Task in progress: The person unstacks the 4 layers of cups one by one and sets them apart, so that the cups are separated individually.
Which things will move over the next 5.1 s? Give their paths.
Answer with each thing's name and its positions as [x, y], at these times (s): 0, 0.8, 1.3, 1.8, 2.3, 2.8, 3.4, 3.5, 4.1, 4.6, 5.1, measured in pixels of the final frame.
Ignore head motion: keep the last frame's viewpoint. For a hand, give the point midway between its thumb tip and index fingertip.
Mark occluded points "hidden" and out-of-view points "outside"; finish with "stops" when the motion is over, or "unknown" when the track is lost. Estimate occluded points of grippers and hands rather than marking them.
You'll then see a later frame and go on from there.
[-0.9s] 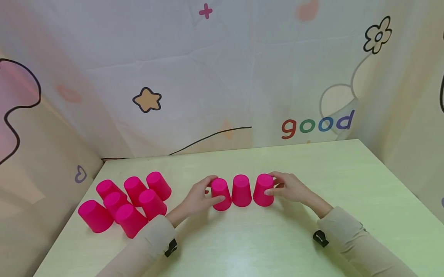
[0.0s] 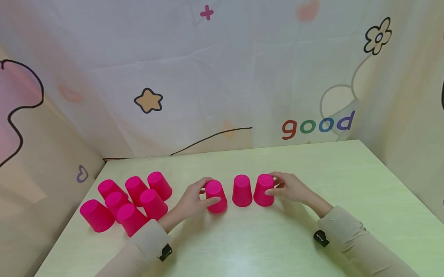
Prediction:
pink plastic cup: [216, 196] [195, 197] [176, 193] [153, 190] [136, 191] [110, 197] [92, 210] [91, 214] [103, 228] [109, 231] [107, 229]
left hand: [221, 187] [199, 188] [181, 183] [158, 180] [141, 181] [117, 186] [99, 196] [98, 199] [112, 212] [118, 216] [115, 202]

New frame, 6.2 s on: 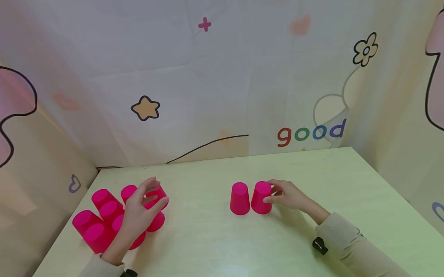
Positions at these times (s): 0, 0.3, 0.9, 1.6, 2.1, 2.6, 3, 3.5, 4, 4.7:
pink plastic cup: [240, 199] [240, 199] [240, 199] [240, 199] [241, 198] [229, 194] [203, 188] [181, 191] [178, 195] [179, 196]
pink plastic cup: [262, 198] [262, 198] [262, 198] [262, 198] [262, 198] [262, 198] [262, 198] [262, 198] [258, 192] [224, 178]
left hand: [169, 185] [187, 183] [214, 183] [236, 183] [243, 186] [230, 182] [203, 178] [183, 182] [180, 186] [180, 187]
right hand: [262, 190] [262, 190] [262, 190] [262, 190] [262, 190] [263, 190] [263, 189] [262, 189] [259, 184] [227, 172]

